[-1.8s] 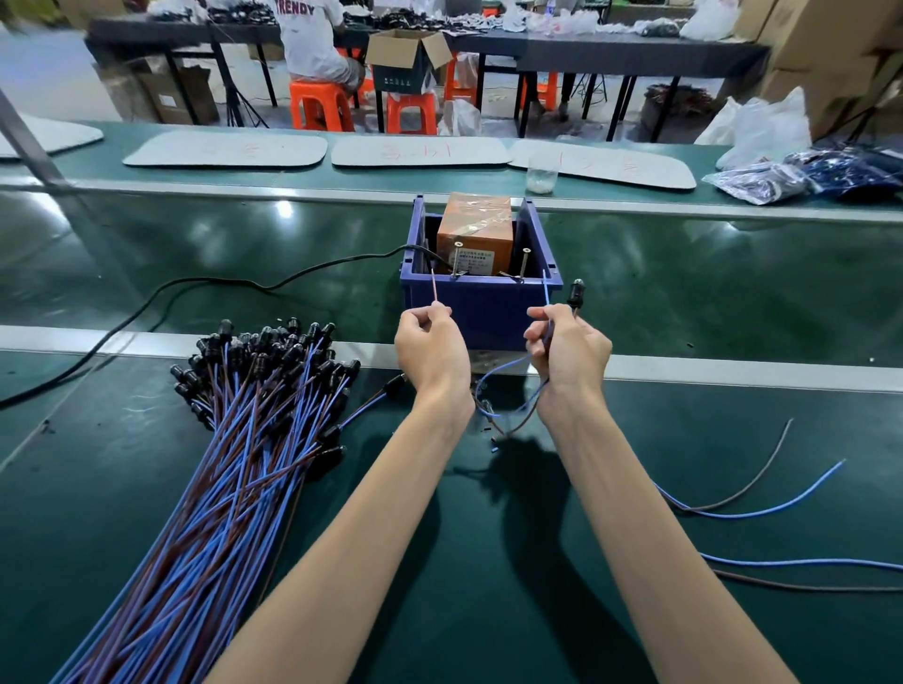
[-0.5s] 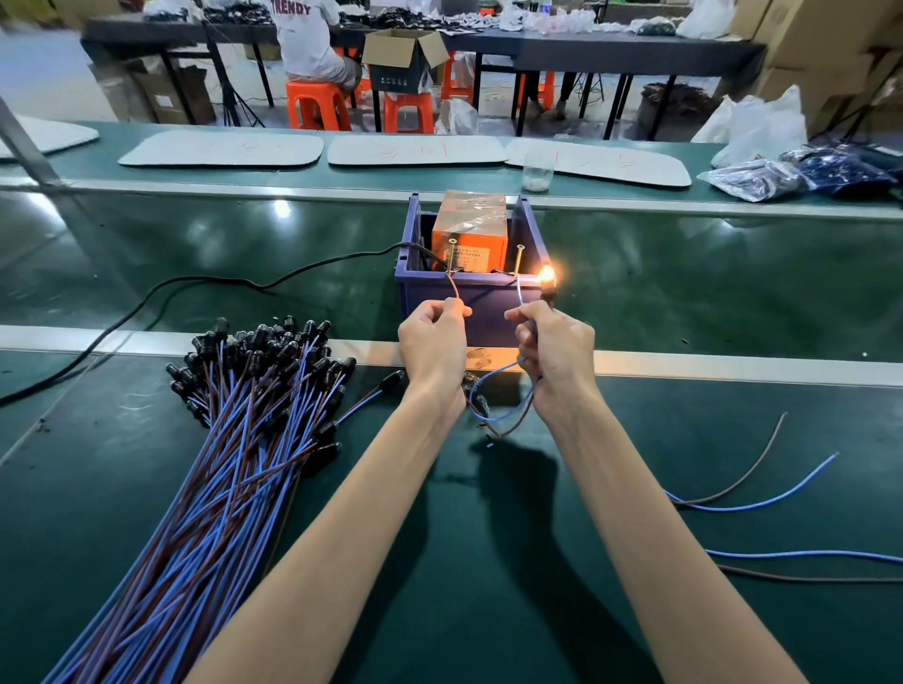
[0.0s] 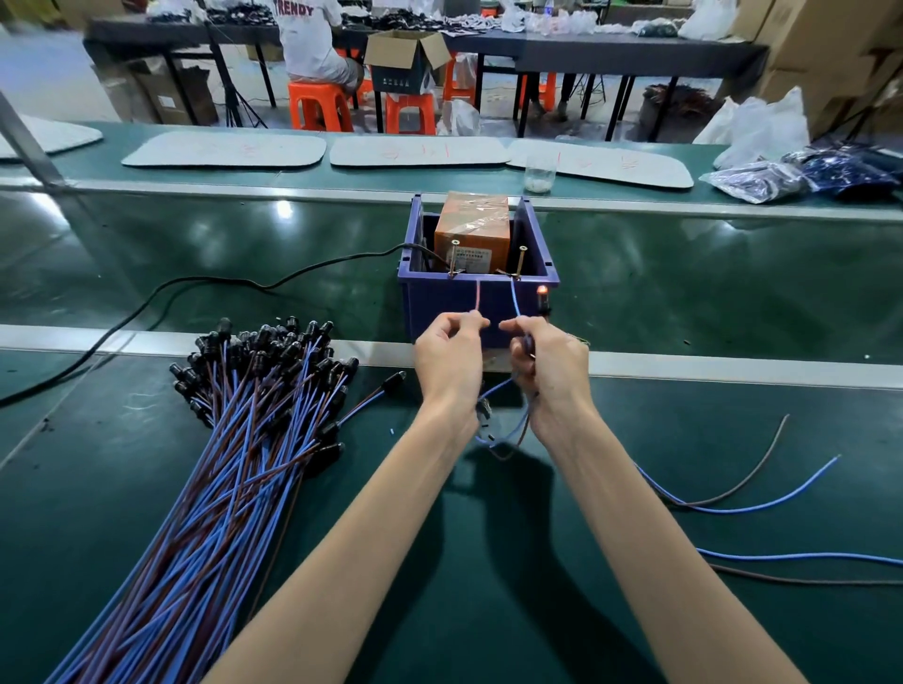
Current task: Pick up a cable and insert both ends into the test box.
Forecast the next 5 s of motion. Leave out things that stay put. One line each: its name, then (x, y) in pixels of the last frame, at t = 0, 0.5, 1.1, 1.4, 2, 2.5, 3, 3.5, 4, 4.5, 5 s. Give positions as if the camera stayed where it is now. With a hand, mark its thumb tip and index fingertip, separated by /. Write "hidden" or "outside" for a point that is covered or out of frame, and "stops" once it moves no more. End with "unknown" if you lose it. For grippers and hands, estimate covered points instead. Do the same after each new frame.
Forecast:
blue and brown cable with bulb socket: (501, 441) (595, 460) (706, 482) (738, 478) stops
blue and brown cable with bulb socket: (302, 453) (302, 453) (295, 462) (335, 493) (428, 395) (527, 511) (507, 550) (503, 537) (505, 527) (509, 508) (503, 556)
left hand: (473, 314)/(490, 324) (537, 415)/(502, 378) (397, 376)/(382, 377) (464, 371)/(456, 370) (436, 351)/(473, 364) (444, 340)/(472, 375) (505, 376)/(499, 423) (498, 381)/(488, 421) (493, 406)/(477, 442) (479, 403)/(467, 441) (462, 358)/(496, 379)
right hand: (512, 322)/(499, 327) (651, 360)/(620, 367) (666, 387)/(665, 381) (564, 392)/(579, 352) (612, 344)/(595, 361) (580, 341)/(581, 371) (505, 371)/(512, 370) (520, 361)/(526, 370) (495, 380)/(502, 375) (576, 352)/(565, 354) (510, 378)/(498, 367)

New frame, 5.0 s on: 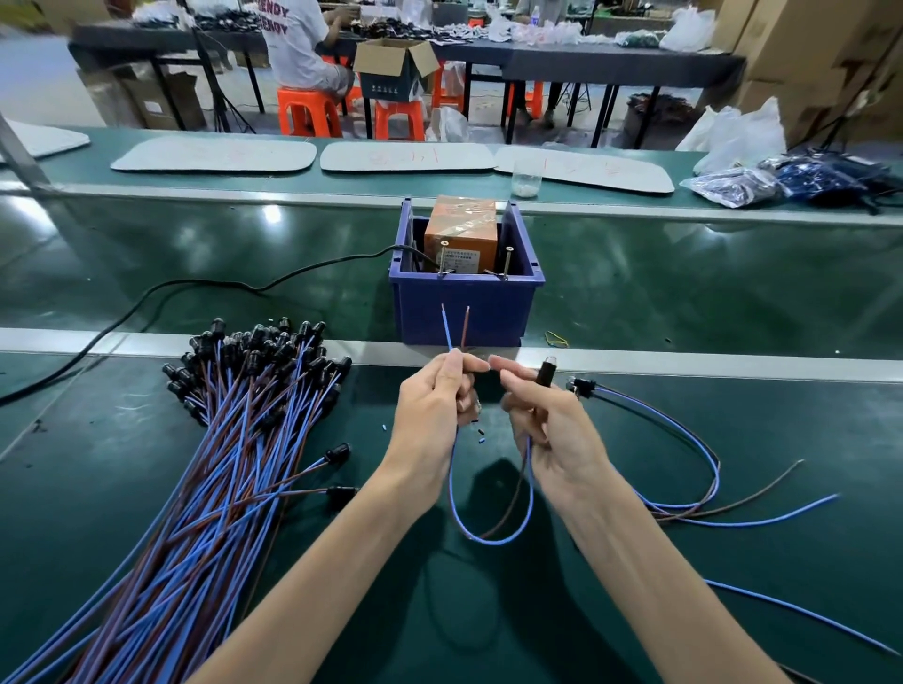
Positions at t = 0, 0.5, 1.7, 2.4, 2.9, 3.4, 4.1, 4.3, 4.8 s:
blue and brown cable with bulb socket: (494, 539) (506, 503) (488, 444) (501, 408) (502, 404) (503, 408) stops
left hand: (453, 354)/(486, 373) (449, 339)/(474, 356) (412, 305)/(417, 314) (426, 298)/(433, 297) (429, 295)/(437, 296) (433, 299)/(443, 300) stops
right hand: (500, 373)/(488, 362) (514, 356)/(490, 366) (538, 318)/(534, 329) (530, 296)/(519, 305) (523, 296)/(510, 305) (520, 298)/(507, 309) (515, 301)/(503, 311) (514, 302)/(501, 312) (524, 302)/(510, 313)

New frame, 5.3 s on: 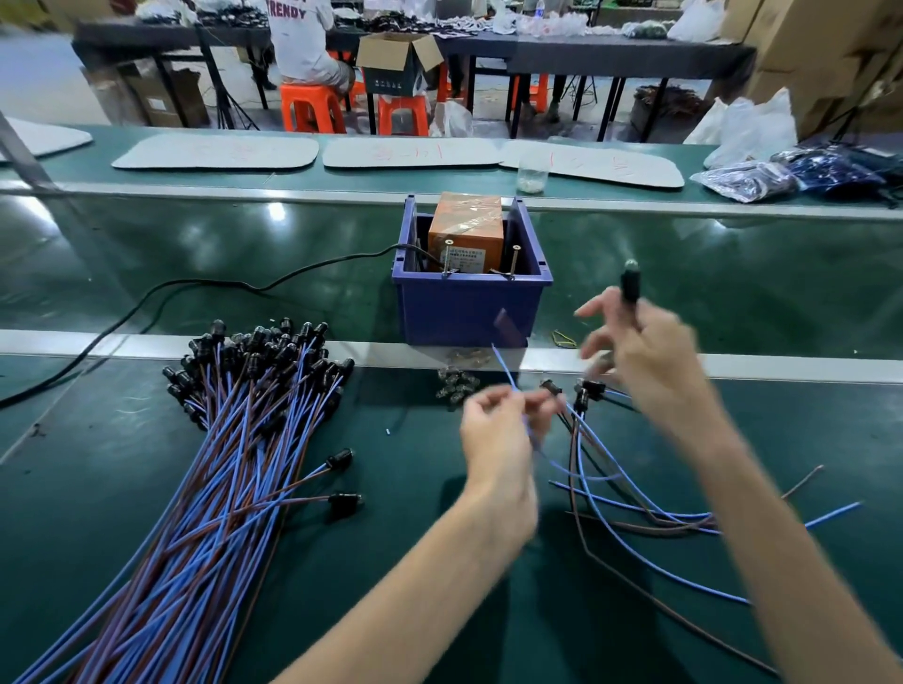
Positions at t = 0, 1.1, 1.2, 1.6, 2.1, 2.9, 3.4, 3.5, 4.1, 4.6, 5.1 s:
blue and brown cable with bulb socket: (578, 475) (685, 431) stops
blue and brown cable with bulb socket: (244, 506) (254, 491) (306, 456) (363, 408) (474, 395) (494, 501) (490, 503) (490, 504) (472, 507) (468, 510) (483, 500)
left hand: (517, 399)/(520, 388) (442, 394)/(430, 380) (480, 405)/(468, 380) (511, 355)/(504, 407) (390, 341)/(416, 352) (488, 359)/(503, 404) (480, 342)/(502, 378) (487, 350)/(505, 387) (488, 377)/(487, 420) (488, 385)/(479, 424) (445, 341)/(445, 390)
right hand: (601, 289)/(577, 323) (469, 405)/(459, 399) (450, 394)/(440, 392) (534, 337)/(538, 334) (628, 331)/(615, 336) (521, 336)/(505, 337) (503, 352)/(507, 345) (515, 349)/(516, 348) (503, 365)/(511, 365) (504, 374)/(506, 379) (585, 352)/(569, 355)

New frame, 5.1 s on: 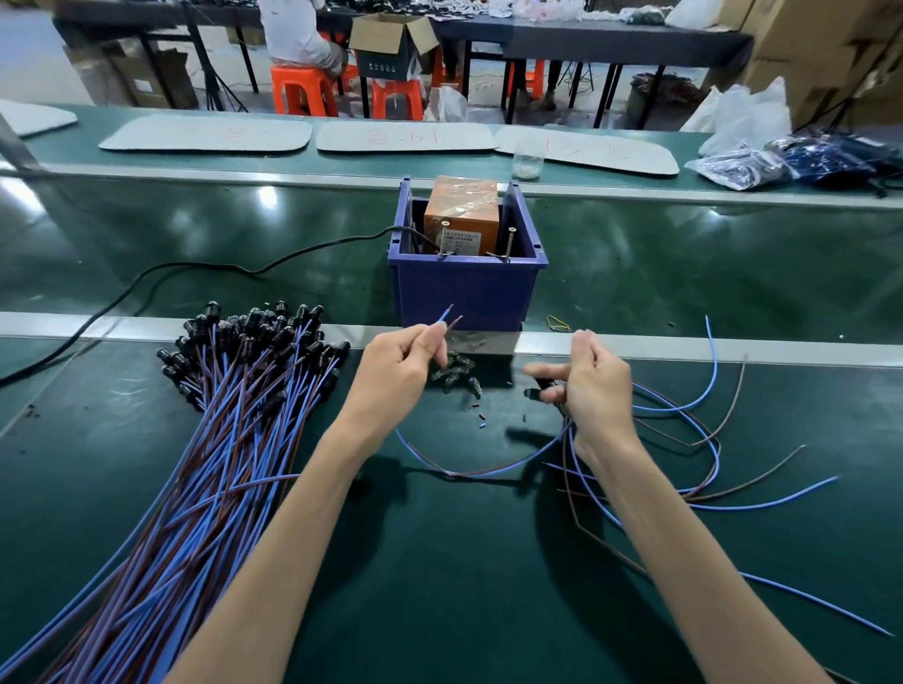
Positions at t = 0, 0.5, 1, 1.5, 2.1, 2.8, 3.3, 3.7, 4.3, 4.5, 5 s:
blue and brown cable with bulb socket: (477, 474) (494, 476) (497, 488) (499, 484) (501, 476) (488, 396) stops
left hand: (439, 322)/(440, 369) (439, 341)/(442, 365) (478, 342)/(485, 377) (467, 346)/(495, 373) (464, 343)/(479, 358) (406, 285)/(422, 289) (414, 283)/(434, 290) (428, 280)/(444, 287) (432, 282)/(448, 290) stops
right hand: (577, 333)/(562, 337) (551, 329)/(548, 314) (490, 341)/(476, 342) (513, 334)/(506, 335) (492, 338)/(476, 354) (544, 292)/(538, 296) (528, 295)/(528, 301) (521, 293)/(522, 298) (517, 293)/(520, 303) stops

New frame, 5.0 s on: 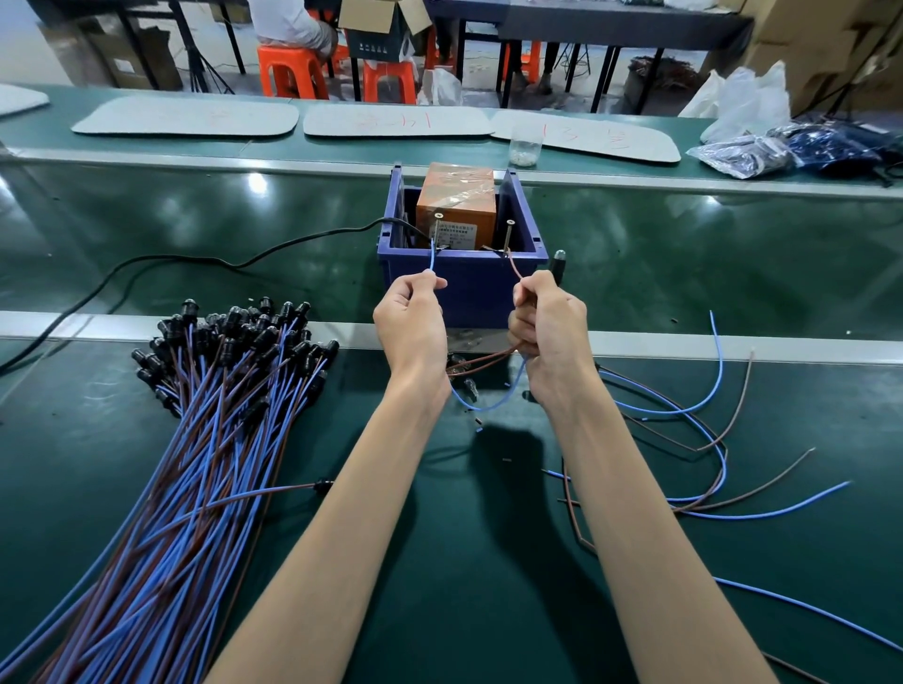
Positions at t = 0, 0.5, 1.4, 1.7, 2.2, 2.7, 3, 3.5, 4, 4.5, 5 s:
blue and brown cable with bulb socket: (487, 401) (488, 402) (652, 420) (679, 476) (702, 483) stops
blue and brown cable with bulb socket: (213, 502) (213, 502) (213, 502) (219, 506) (270, 471) (357, 346) (454, 353) (507, 474) (492, 466) (490, 458) (483, 461)
left hand: (428, 278)/(446, 289) (434, 284)/(452, 294) (567, 426)/(578, 447) (350, 499)/(324, 450) (475, 385)/(474, 371) (356, 310)/(391, 310) (313, 308)/(342, 319) (506, 359)/(512, 413) (484, 347)/(482, 380) (468, 336)/(465, 386) (477, 351)/(492, 378)
right hand: (518, 294)/(522, 305) (517, 294)/(523, 309) (714, 215)/(728, 216) (615, 364)/(604, 357) (477, 372)/(456, 356) (537, 312)/(537, 336) (659, 292)/(643, 320) (511, 317)/(497, 315) (489, 344)/(494, 348) (491, 340)/(486, 328) (482, 352)/(482, 355)

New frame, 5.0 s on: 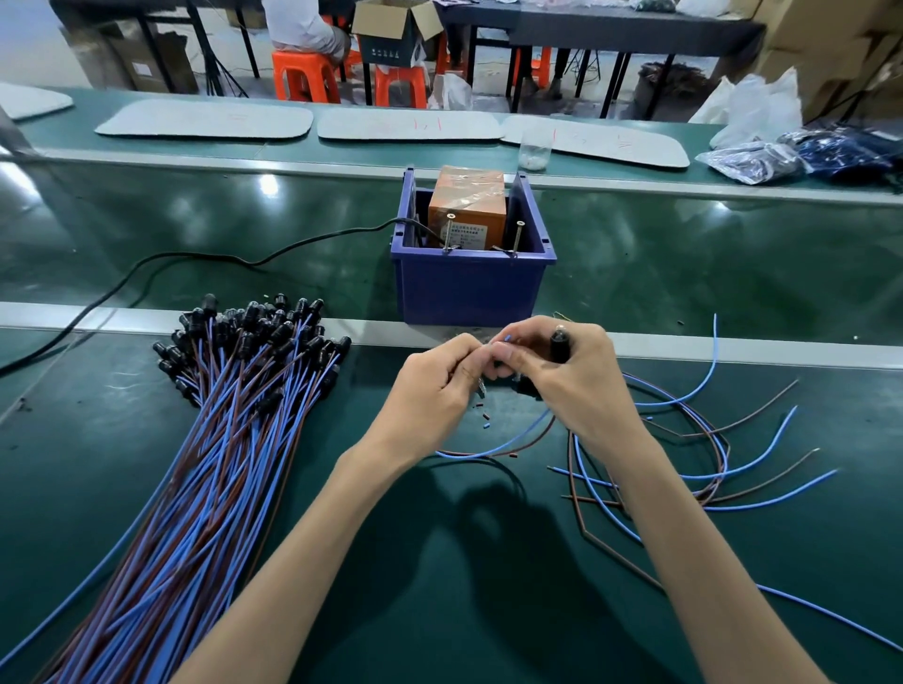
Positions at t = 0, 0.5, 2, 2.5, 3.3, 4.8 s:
blue and brown cable with bulb socket: (491, 453) (489, 454) (492, 491) (481, 483) (501, 387) (501, 388)
left hand: (486, 347)/(501, 374) (485, 351)/(500, 370) (456, 320)/(487, 331) (441, 311)/(472, 300) (413, 252)/(429, 267) (433, 273)/(450, 283)
right hand: (491, 348)/(491, 350) (508, 346)/(489, 344) (478, 352)/(468, 350) (476, 341)/(478, 339) (553, 277)/(549, 280) (531, 282)/(527, 285)

